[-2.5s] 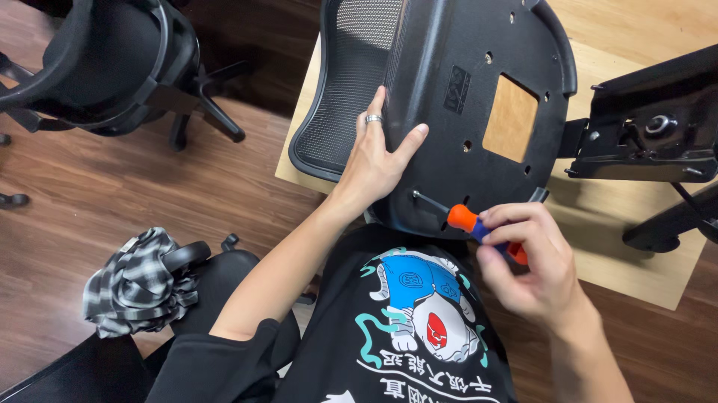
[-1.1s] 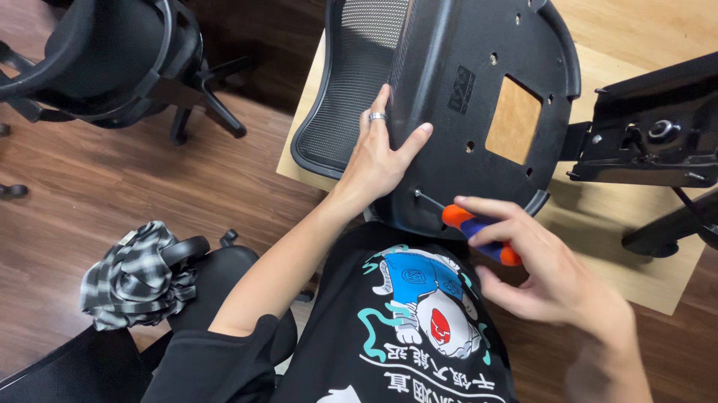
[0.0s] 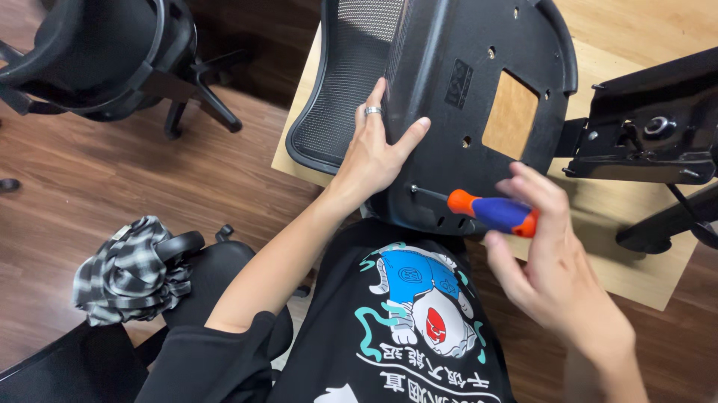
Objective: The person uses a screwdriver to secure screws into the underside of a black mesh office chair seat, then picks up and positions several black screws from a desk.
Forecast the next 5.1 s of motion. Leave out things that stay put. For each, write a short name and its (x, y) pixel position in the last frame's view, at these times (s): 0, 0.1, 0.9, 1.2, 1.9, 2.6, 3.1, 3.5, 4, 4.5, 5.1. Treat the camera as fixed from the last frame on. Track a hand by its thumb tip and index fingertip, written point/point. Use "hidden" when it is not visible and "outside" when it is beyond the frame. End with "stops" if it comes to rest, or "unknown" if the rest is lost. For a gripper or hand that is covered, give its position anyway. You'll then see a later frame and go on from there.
left hand: (426, 124)/(374, 80) (425, 124)/(373, 80) (424, 123)/(372, 79) (427, 122)/(376, 81) (419, 123)/(387, 73) (420, 122)/(388, 73) (422, 119)/(388, 70) (425, 116)/(389, 66) (419, 105)/(384, 57) (414, 102)/(383, 56) (425, 118)/(388, 69)
right hand: (496, 224)/(532, 181) (475, 245)/(492, 206) (476, 231)/(504, 211) (490, 240)/(512, 186) (473, 213)/(507, 193) (492, 235)/(518, 194) (488, 211)/(513, 176) (484, 207)/(520, 204) (468, 208)/(491, 180) (479, 190)/(512, 178) (499, 206)/(534, 184)

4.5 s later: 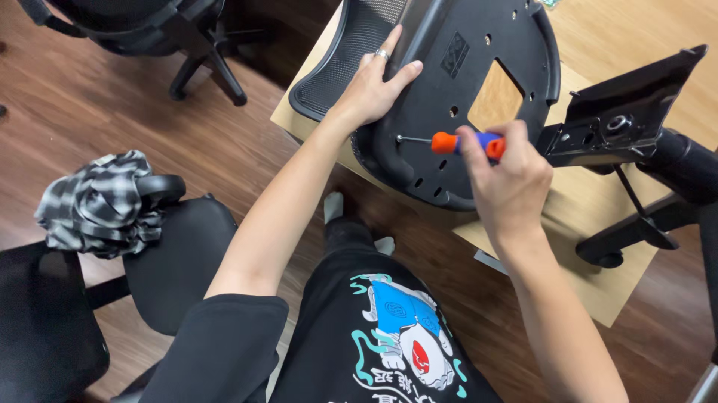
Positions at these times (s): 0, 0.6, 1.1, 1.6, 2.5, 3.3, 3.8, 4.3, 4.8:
orange and blue screwdriver: (458, 143) (453, 154) (454, 169) (457, 167) (453, 157) (445, 147) (446, 138) (450, 146) (452, 156)
left hand: (416, 67)/(395, 25) (422, 80)/(397, 35) stops
right hand: (456, 138)/(486, 130) (471, 153)/(503, 133) (467, 177)/(497, 191) (473, 165)/(506, 172) (460, 165)/(502, 142) (462, 165)/(489, 127) (471, 154)/(503, 117) (458, 168)/(488, 131) (461, 172)/(487, 142)

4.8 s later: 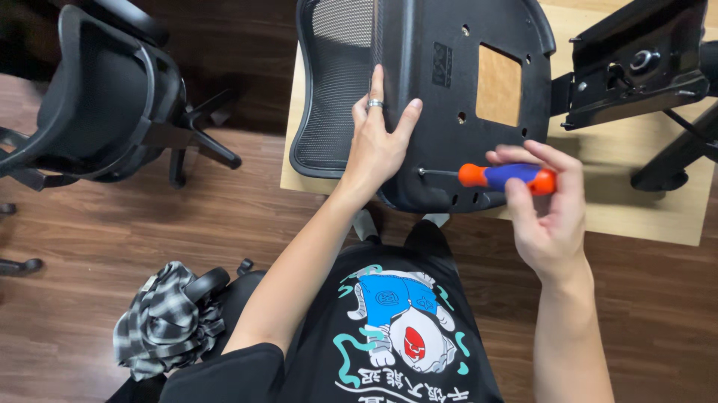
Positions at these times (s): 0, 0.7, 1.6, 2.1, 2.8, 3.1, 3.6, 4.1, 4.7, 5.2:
orange and blue screwdriver: (487, 177) (492, 167) (475, 167) (477, 173) (476, 167) (479, 171) (480, 170) (479, 171) (471, 183) (478, 168)
right hand: (504, 190)/(517, 151) (510, 160)/(549, 139) (488, 186)/(517, 145) (502, 193)/(521, 148) (482, 166)/(510, 134) (496, 176)/(535, 134) (507, 168)/(538, 129) (504, 156)/(520, 143) (491, 179)/(509, 153) (500, 178)/(521, 148)

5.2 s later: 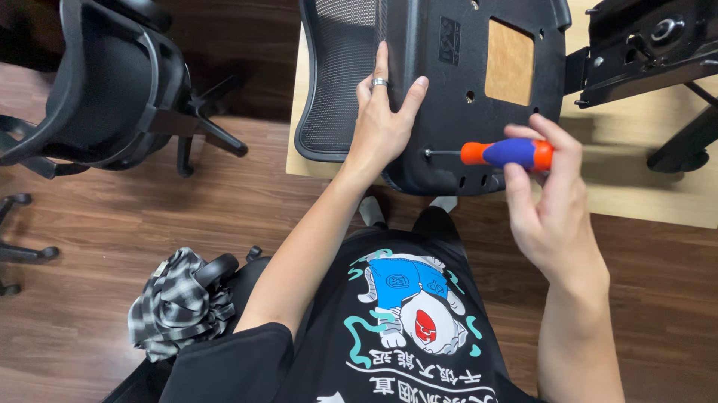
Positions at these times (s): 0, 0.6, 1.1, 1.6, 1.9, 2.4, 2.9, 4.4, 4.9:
right hand: (511, 164)/(534, 132) (502, 162)/(545, 113) (491, 172)/(533, 122) (509, 162)/(544, 111) (512, 145)/(544, 134) (538, 134)/(561, 135) (525, 145)/(551, 155) (507, 147)/(537, 125) (511, 166)/(527, 126)

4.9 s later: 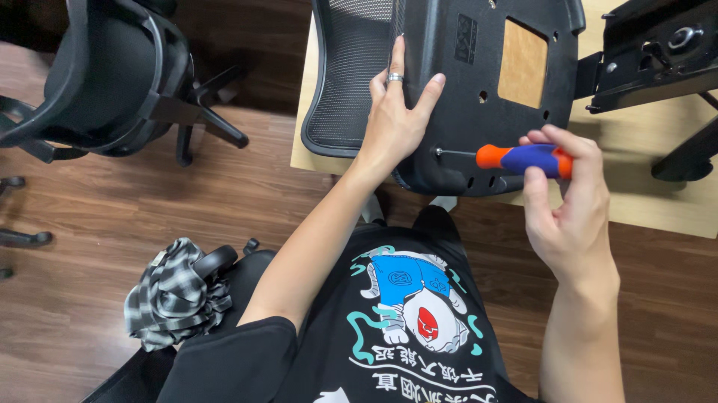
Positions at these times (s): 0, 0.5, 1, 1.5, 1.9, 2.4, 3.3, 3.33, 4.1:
right hand: (524, 170)/(543, 130) (532, 167)/(548, 130) (532, 148)/(549, 109) (533, 152)/(570, 124) (533, 140)/(559, 133) (529, 147)/(535, 130) (532, 177)/(556, 130) (534, 174)/(556, 127) (533, 172)/(550, 131)

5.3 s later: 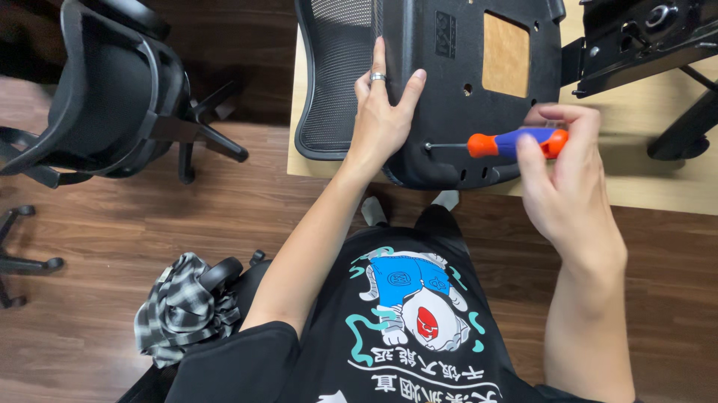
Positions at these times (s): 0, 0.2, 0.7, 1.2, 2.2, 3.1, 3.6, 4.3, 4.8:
orange and blue screwdriver: (497, 144) (489, 143) (495, 143) (498, 145) (576, 143) (578, 69) (545, 84) (530, 75) (519, 86)
small metal screw: (427, 147) (428, 147) (428, 147) (428, 145) (450, 121) hidden hidden hidden hidden
left hand: (422, 77)/(375, 37) (421, 79)/(374, 39) (424, 79)/(376, 37) (423, 77)/(375, 37) (456, 142)/(446, 120) (463, 134)/(459, 133) outside outside/(354, 4) outside
right hand: (527, 124)/(550, 127) (495, 138)/(507, 126) (516, 134)/(523, 124) (530, 130)/(559, 150) (640, 126)/(627, 151) (638, 40)/(626, 59) (578, 96)/(550, 92) (501, 83)/(508, 80) (490, 92)/(497, 88)

